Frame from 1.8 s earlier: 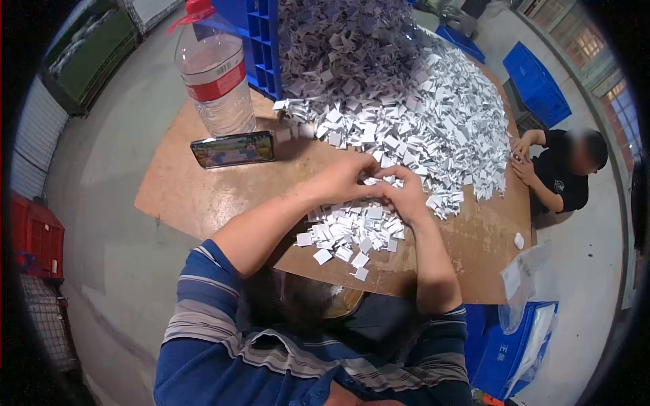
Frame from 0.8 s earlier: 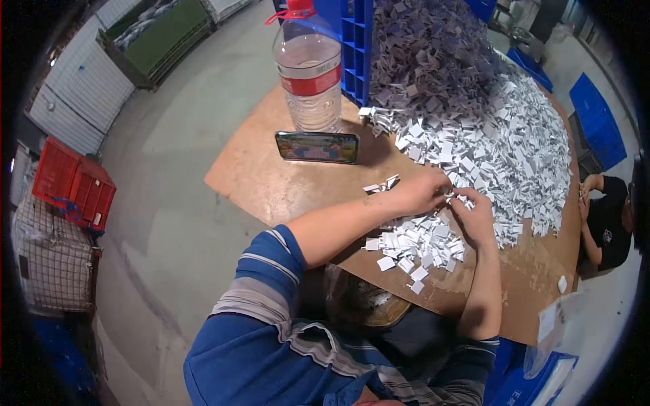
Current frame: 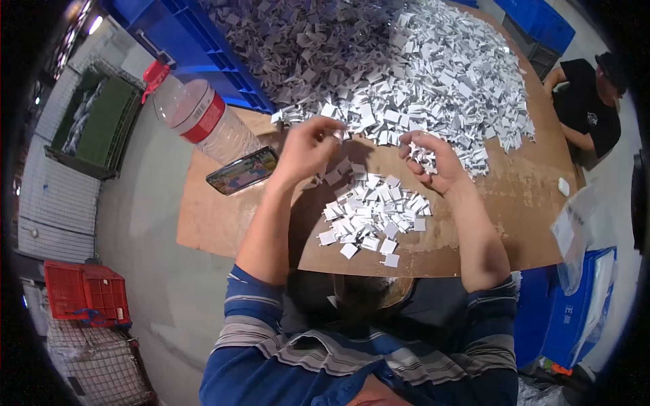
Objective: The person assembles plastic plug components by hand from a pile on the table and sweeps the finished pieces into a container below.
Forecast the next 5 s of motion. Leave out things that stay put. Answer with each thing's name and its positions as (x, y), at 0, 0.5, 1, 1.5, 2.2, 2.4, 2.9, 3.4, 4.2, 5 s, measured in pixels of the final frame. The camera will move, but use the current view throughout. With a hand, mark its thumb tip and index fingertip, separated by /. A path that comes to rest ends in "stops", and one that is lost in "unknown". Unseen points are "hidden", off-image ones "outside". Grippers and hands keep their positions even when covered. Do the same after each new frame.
handful of small white plastic plugs: (424, 159) (417, 170) (408, 178) (410, 175) (403, 166) (404, 166) (430, 151) (416, 171) (403, 161) (440, 146)
left hand: (340, 144)/(348, 134) (332, 172)/(332, 162) (382, 158)/(384, 151) (388, 178)/(392, 152) (387, 183)/(379, 159) (383, 180)/(375, 160) (353, 170)/(356, 154) (369, 167)/(378, 156) (383, 155)/(384, 146) (357, 152)/(358, 154)
right hand: (415, 138)/(407, 140) (399, 153)/(392, 151) (386, 168)/(384, 168) (394, 168)/(389, 164) (390, 172)/(388, 168) (390, 170)/(389, 158) (426, 135)/(417, 129) (406, 177)/(402, 169) (392, 166)/(387, 157) (440, 130)/(431, 117)

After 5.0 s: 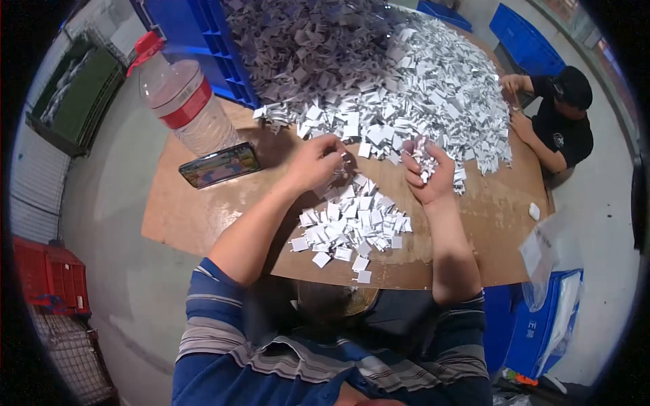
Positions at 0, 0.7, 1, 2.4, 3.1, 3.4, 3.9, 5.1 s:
handful of small white plastic plugs: (424, 162) (411, 173) (403, 164) (404, 169) (403, 168) (383, 183) (404, 170) (405, 175)
left hand: (340, 160)/(340, 161) (356, 178)/(368, 172) (357, 173)/(364, 155) (343, 142)/(342, 139) (350, 181)/(349, 170) (356, 186)/(356, 175) (351, 177)/(349, 166) (345, 167)/(346, 175)
right hand: (426, 147)/(418, 133) (398, 165)/(394, 158) (397, 162)/(396, 149) (397, 151)/(397, 149) (391, 171)/(386, 162) (373, 188)/(368, 173) (389, 159)/(385, 152) (398, 153)/(390, 149)

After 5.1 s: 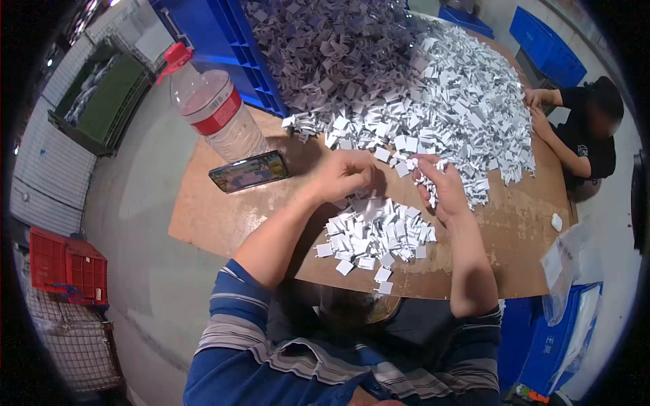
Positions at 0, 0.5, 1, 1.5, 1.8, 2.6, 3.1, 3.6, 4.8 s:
small pile of white plastic tabs: (378, 233) (378, 233) (378, 233) (378, 233) (378, 233) (378, 233) (387, 242) (383, 247) (400, 240)
handful of small white plastic plugs: (429, 185) (427, 182) (423, 181) (418, 183) (418, 183) (501, 336) hidden hidden hidden
left hand: (370, 176)/(371, 184) (388, 185)/(387, 181) (336, 178)/(329, 186) (250, 180)/(248, 198) (269, 191)/(260, 205) (367, 193)/(366, 181) (370, 214)/(377, 198) (394, 198)/(394, 192) (398, 223)/(405, 200)
right hand: (422, 163)/(414, 159) (421, 163)/(417, 159) (411, 168)/(407, 165) (406, 174)/(403, 171) (406, 175)/(403, 174) (516, 318)/(515, 311) (432, 284)/(463, 250) (387, 241)/(397, 201) (407, 220)/(409, 195)

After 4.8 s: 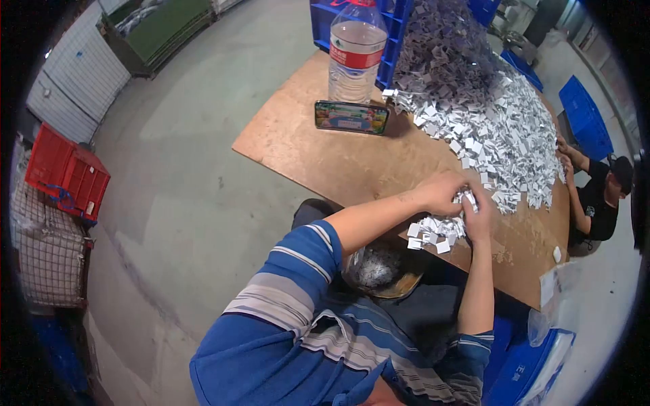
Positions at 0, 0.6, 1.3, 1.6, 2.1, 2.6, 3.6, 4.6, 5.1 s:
small pile of white plastic tabs: (449, 219) (436, 218) (424, 219) (421, 229) (399, 266) (388, 270) (388, 270) (388, 270) hidden
left hand: (459, 200)/(467, 185) (437, 195)/(450, 186) (436, 220)/(450, 203) (434, 240)/(445, 220) (428, 263)/(436, 253) (436, 215)/(444, 191) (415, 255)/(421, 245) (383, 157)/(358, 164) (461, 189)/(463, 154)
right hand: (464, 201)/(470, 182) (465, 217)/(470, 201) (460, 231)/(469, 215) (447, 245)/(458, 230) (432, 274)/(440, 256) (453, 243)/(474, 222) (435, 292)/(438, 275) (493, 235)/(500, 229) (467, 167)/(498, 160)

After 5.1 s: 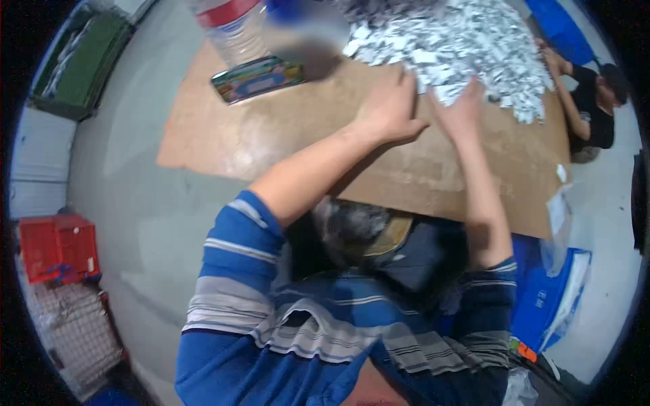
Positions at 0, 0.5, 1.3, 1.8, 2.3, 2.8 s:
few white plastic plug pieces: hidden hidden (423, 89) (428, 97) (429, 96) (447, 98)
left hand: (426, 120)/(417, 74) (412, 97)/(416, 82) (403, 85)/(402, 78) (408, 90)/(407, 84) (423, 103)/(422, 90) (413, 82)/(412, 81)
right hand: (430, 89)/(468, 72) (437, 80)/(452, 66) (422, 97)/(425, 78) (428, 100)/(426, 78) (436, 95)/(433, 90) (448, 95)/(441, 86)

